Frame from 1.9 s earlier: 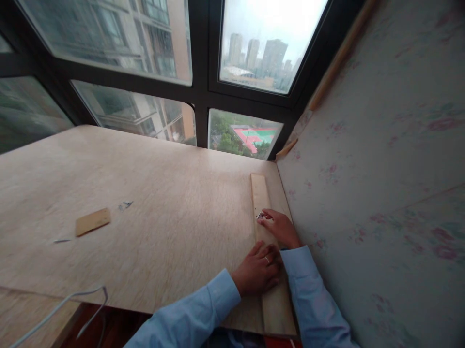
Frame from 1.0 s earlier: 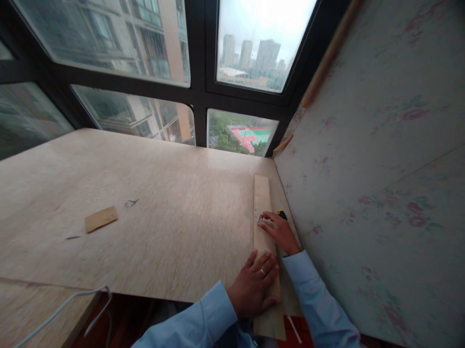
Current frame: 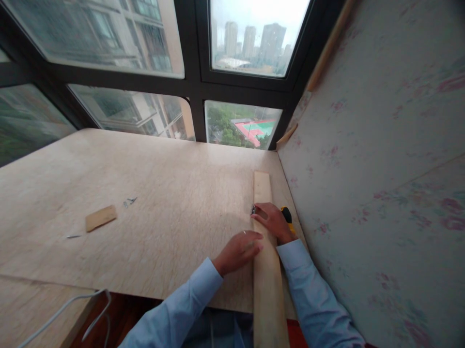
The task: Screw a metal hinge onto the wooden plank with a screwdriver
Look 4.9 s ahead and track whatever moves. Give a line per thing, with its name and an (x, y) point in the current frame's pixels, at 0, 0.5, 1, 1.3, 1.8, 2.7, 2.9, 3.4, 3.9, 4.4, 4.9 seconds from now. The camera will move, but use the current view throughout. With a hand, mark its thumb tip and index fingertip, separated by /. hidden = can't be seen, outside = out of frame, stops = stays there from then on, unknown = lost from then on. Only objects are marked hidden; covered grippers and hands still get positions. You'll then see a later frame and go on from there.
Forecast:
left hand: (259, 246)/(263, 239) (252, 205)/(249, 200) (251, 210)/(250, 203) (250, 210)/(251, 204) (249, 209)/(251, 205) (249, 212)/(251, 206) (249, 212)/(251, 207) (251, 213)/(253, 208) (253, 215)/(255, 211) stops

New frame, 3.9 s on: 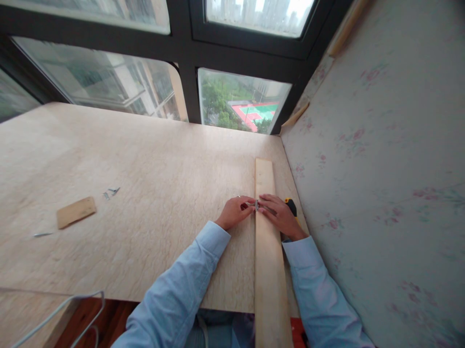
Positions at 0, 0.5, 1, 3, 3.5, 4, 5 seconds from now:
silver screw: (43, 234) (43, 234) (43, 234) (33, 248) (47, 263) (166, 220) (259, 203)
left hand: (254, 208)/(256, 204) (254, 208)/(259, 205) (253, 208)/(258, 205) (217, 219)/(225, 209) unknown
right hand: (260, 209)/(256, 202) (259, 209)/(256, 202) (260, 208)/(256, 200) (38, 246)/(51, 242) (52, 261)/(54, 260) (169, 222)/(171, 217) (262, 207)/(256, 204)

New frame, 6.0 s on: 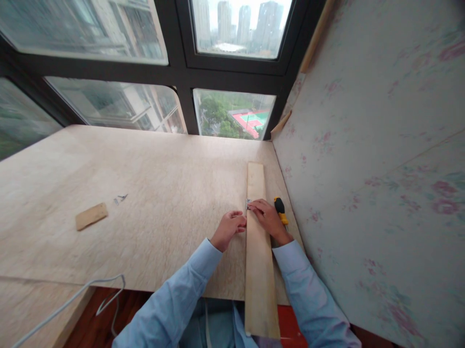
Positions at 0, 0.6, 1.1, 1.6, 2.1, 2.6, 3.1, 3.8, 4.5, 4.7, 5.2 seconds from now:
small metal hinge: (248, 204) (248, 204) (252, 203) (247, 203) (239, 205) stops
black and yellow screwdriver: (281, 212) (281, 212) (281, 210) (281, 209) (279, 192) (257, 176) (251, 178) (252, 179) (259, 178) (259, 178) (251, 181)
long wooden plank: (259, 240) (259, 240) (259, 240) (259, 240) (247, 243) stops
left hand: (248, 217)/(244, 213) (250, 207)/(248, 210) (252, 200)/(252, 208) (250, 204)/(249, 210) (240, 206)/(239, 212) stops
right hand: (251, 206)/(246, 206) (253, 205)/(252, 206) (266, 198)/(261, 197) (276, 211)/(277, 203) (280, 193)/(280, 188) (256, 182)/(259, 170) (252, 185)/(254, 173) (254, 186)/(254, 175) (258, 185)/(263, 173) (257, 186)/(263, 173) (246, 192)/(246, 171)

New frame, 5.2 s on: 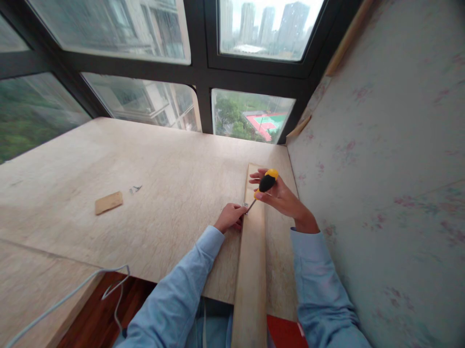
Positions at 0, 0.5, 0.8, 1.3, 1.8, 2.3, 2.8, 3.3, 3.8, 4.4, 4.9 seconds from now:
black and yellow screwdriver: (264, 186) (264, 186) (263, 189) (268, 193) (267, 194) (267, 192) (268, 192) (265, 196) (269, 198) stops
right hand: (258, 196)/(259, 174) (252, 196)/(261, 179) (258, 198)/(259, 181) (263, 203)/(261, 182) (262, 205)/(261, 178) (257, 205)/(259, 182) (255, 204)/(262, 191) (262, 206)/(261, 196) (263, 208)/(259, 196) (264, 207)/(259, 191) (263, 208)/(256, 186)

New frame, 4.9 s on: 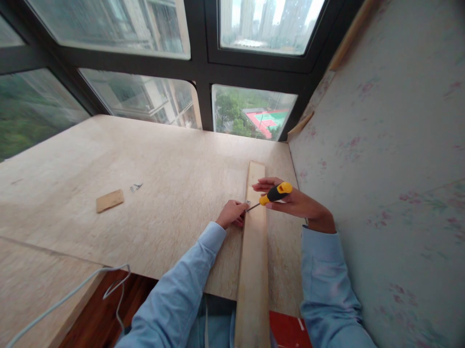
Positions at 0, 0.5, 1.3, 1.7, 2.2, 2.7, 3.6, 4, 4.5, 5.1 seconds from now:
right hand: (265, 205)/(258, 184) (263, 205)/(257, 178) (262, 206)/(262, 196) (264, 206)/(256, 186) (262, 206)/(258, 183) (257, 208)/(261, 191) (265, 207)/(261, 194) (259, 208)/(257, 188) (257, 205)/(261, 188) (260, 207)/(260, 183)

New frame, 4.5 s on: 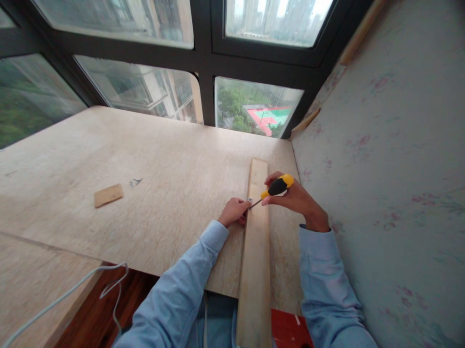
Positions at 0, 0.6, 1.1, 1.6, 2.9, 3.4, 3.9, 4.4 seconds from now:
black and yellow screwdriver: (273, 189) (273, 190) (272, 189) (274, 191) (273, 189) (275, 192) (280, 185) (285, 184)
right hand: (262, 203)/(266, 186) (265, 205)/(265, 181) (262, 202)/(265, 187) (266, 203)/(267, 191) (264, 201)/(267, 190) (271, 203)/(265, 186) (266, 190)/(274, 184) (273, 186)/(283, 186)

